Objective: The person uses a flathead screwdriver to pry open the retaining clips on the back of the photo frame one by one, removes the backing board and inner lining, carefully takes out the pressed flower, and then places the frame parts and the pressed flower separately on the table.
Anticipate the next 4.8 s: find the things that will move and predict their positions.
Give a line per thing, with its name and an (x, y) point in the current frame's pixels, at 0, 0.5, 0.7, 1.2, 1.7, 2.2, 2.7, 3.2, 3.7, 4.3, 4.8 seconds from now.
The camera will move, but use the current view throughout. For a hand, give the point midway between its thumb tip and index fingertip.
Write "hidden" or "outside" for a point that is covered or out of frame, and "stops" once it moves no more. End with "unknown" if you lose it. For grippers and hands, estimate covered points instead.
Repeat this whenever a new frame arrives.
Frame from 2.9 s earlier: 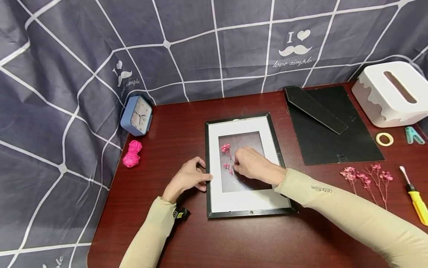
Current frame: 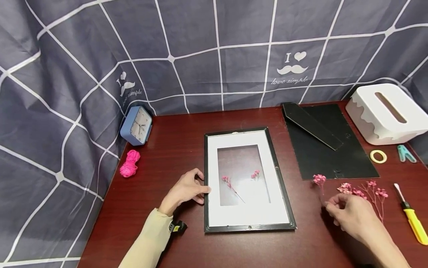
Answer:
round-headed pink dried flower sprig: (320, 184) (329, 190) stops
right hand: (328, 206) (338, 213) (340, 215) (340, 214) (335, 205) (305, 194) (268, 184) (259, 186) (257, 182) (259, 180) (262, 176)

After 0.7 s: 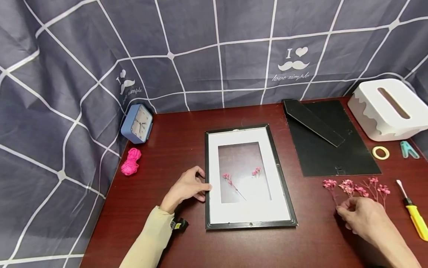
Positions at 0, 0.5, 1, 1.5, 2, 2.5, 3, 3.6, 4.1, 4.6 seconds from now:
small pink dried flower sprig: (257, 173) (257, 173) (257, 173) (257, 173) (257, 173) (257, 173) (253, 171) (252, 169) (257, 165) (274, 167)
right hand: (341, 212) (342, 212) (337, 202) (306, 192) (269, 182) (260, 183) (258, 179) (260, 177) (263, 174) (278, 178)

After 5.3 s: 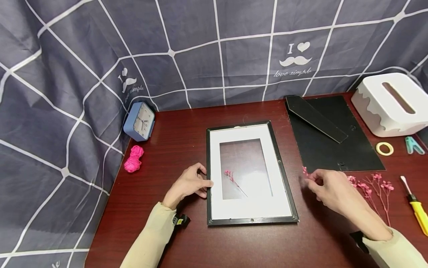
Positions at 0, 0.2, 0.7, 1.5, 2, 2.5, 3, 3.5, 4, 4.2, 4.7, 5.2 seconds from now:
small pink dried flower sprig: (306, 173) (313, 177) (321, 183) stops
right hand: (308, 184) (317, 188) (329, 193) (328, 193) (321, 188) (294, 182) (256, 182) (245, 188) (241, 187) stops

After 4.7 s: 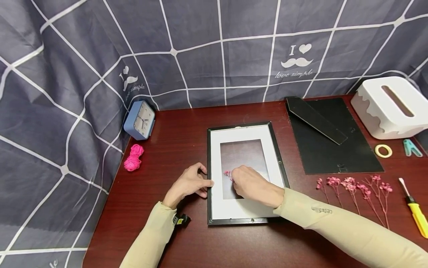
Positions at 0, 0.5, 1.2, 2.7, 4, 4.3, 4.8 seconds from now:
slender pink dried flower sprig: (229, 175) (230, 175) (238, 173) (305, 180) (310, 185) (310, 185) (309, 181)
right hand: (241, 185) (241, 185) (247, 183) (310, 195) (318, 196) (317, 197) (312, 198)

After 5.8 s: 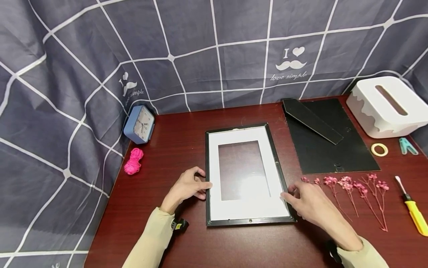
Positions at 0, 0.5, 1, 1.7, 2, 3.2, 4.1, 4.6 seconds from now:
left hand: (211, 182) (211, 182) (211, 181) (220, 186) (220, 196) (223, 195) (224, 203) (215, 211)

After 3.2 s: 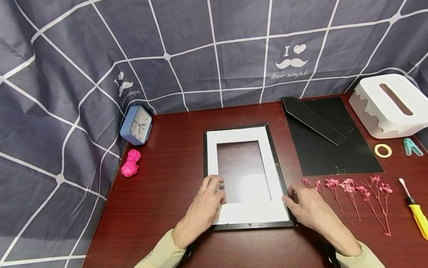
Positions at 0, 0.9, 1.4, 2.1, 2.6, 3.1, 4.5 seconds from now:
white rectangular frame mat: (243, 173) (243, 173) (241, 171) (214, 148) (180, 148) (165, 147) (171, 146)
left hand: (221, 198) (222, 206) (214, 215) (186, 203) (152, 192) (137, 182) (145, 177)

